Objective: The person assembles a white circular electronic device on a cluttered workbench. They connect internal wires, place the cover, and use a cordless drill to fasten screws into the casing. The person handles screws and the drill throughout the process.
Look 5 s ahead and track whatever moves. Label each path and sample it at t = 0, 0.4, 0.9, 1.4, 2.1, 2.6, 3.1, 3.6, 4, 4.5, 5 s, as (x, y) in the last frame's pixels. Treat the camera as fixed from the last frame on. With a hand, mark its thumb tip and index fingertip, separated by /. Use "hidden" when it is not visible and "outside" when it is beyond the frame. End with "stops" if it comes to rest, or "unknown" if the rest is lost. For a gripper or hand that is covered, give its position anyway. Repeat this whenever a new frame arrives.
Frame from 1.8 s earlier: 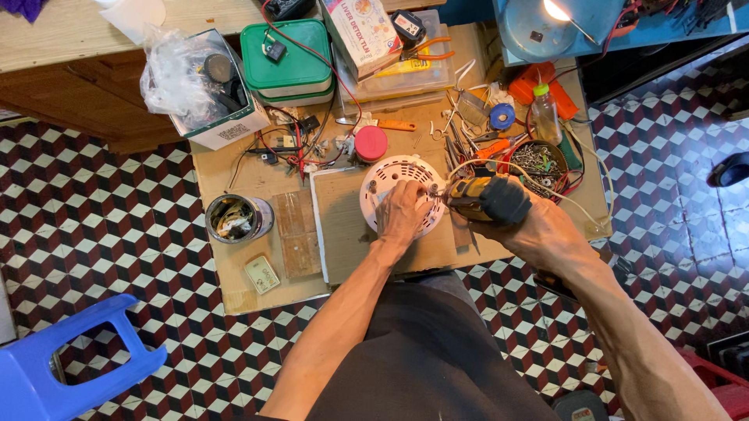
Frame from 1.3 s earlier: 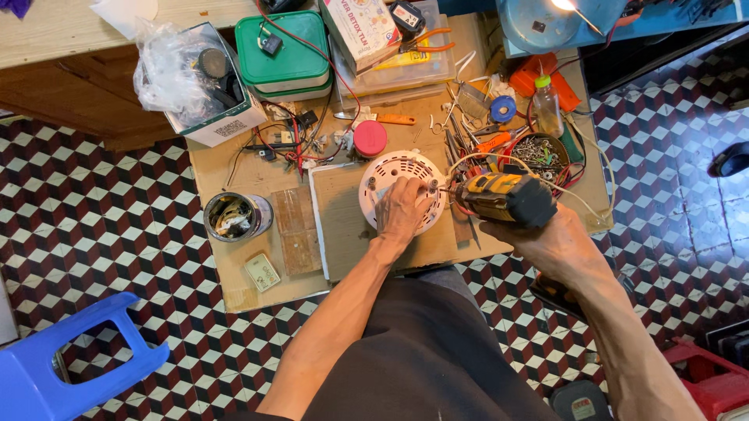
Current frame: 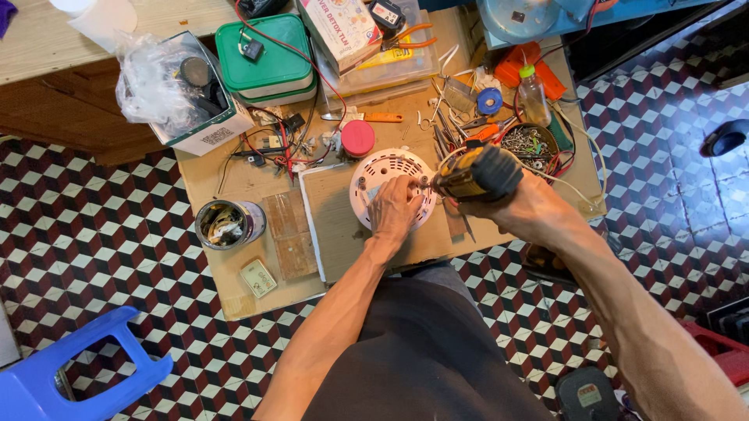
yellow and black cordless drill: (477, 174) (476, 172) (479, 174) (492, 188) (652, 252) (665, 265) (564, 191) (533, 207) stops
left hand: (421, 199)/(415, 185) (420, 198)/(415, 186) (419, 196)/(416, 187) (419, 188)/(415, 188) (417, 193)/(409, 191) (453, 185)/(444, 182) (438, 189)/(425, 192) (413, 186)/(405, 189) (405, 189)/(398, 189) (399, 189)/(391, 186) (408, 184)/(399, 184)
right hand: (456, 206)/(467, 190) (455, 203)/(465, 192) (454, 207)/(462, 198) (470, 217)/(476, 200) (631, 242)/(629, 236) (654, 259)/(638, 254) (566, 201)/(556, 207) (535, 223)/(551, 213) (533, 223)/(544, 221) (535, 220)/(544, 218) (510, 151)/(506, 144)

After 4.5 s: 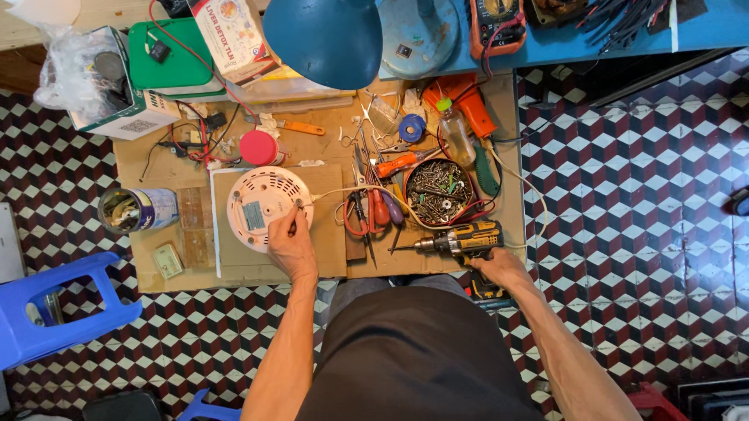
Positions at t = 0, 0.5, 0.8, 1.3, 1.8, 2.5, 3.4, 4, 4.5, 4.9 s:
small metal screw: hidden hidden hidden hidden hidden hidden (307, 204) (308, 205) (324, 213) (386, 219)
left hand: (300, 212)/(295, 206) (306, 209)/(301, 206) (304, 209)/(301, 212) (306, 210)/(300, 210) (306, 208)/(301, 212) (302, 209)/(297, 212) (302, 212)/(297, 206) (303, 213)/(298, 210) (324, 218)/(322, 218) (383, 222)/(382, 218)
right hand: (472, 261)/(489, 259) (461, 182)/(463, 172) (465, 182)/(466, 175) (453, 184)/(457, 182) (434, 174)/(435, 170) (449, 172)/(447, 170) (455, 196)/(455, 180) (451, 193)/(457, 190) (442, 216)/(448, 202) (460, 189)/(462, 185)

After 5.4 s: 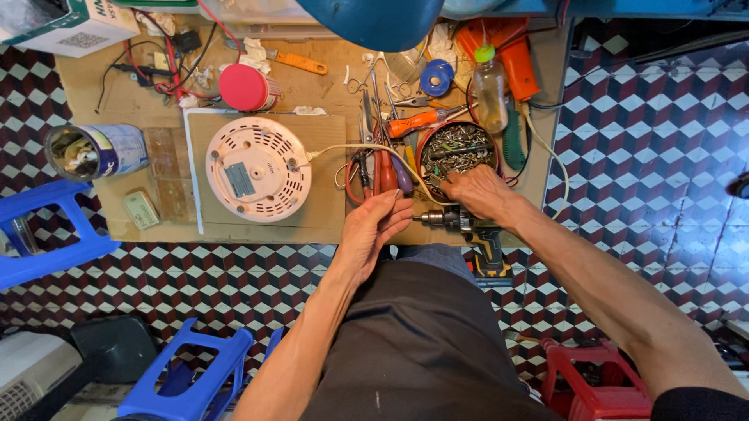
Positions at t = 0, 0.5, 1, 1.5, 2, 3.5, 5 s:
small metal screw: (399, 194) (410, 190) (413, 197) (414, 196) (416, 196) (402, 198) (404, 189)
left hand: (386, 198)/(398, 192) (394, 196)/(407, 192) (402, 199)/(412, 189) (392, 189)/(407, 198) (403, 197)/(408, 188) (391, 193)/(405, 185) (400, 194)/(400, 174)
right hand: (461, 188)/(449, 184) (473, 151)/(473, 149) (459, 180)/(461, 173) (478, 179)/(473, 173) (465, 185)/(465, 172) (480, 181)/(481, 178) (417, 191)/(414, 192)

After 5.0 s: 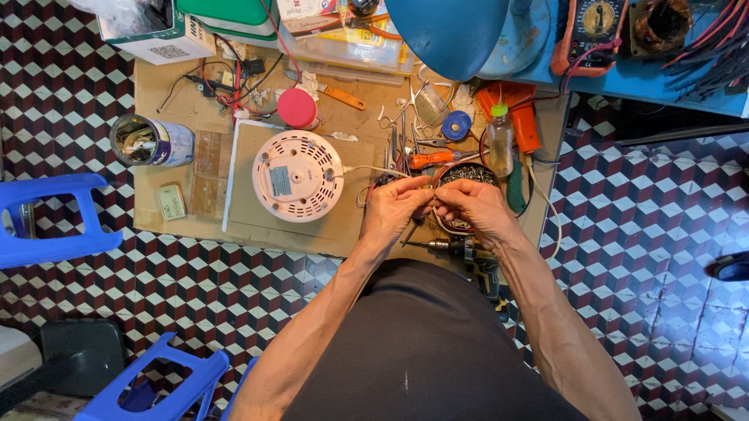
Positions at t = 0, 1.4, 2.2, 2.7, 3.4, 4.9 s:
small metal screw: (429, 191) (426, 187) (429, 193) (427, 192) (407, 199) hidden
small metal screw: (437, 194) (433, 189) (440, 194) (437, 192) (415, 199) (367, 167)
left hand: (427, 192)/(426, 179) (413, 183)/(422, 175) (418, 190)/(420, 173) (417, 192)/(415, 173) (395, 197)/(398, 191) (316, 177)/(317, 178)
right hand: (441, 192)/(437, 194) (462, 181)/(444, 179) (455, 193)/(453, 177) (452, 193)/(450, 178) (428, 197)/(422, 187) (366, 170)/(375, 172)

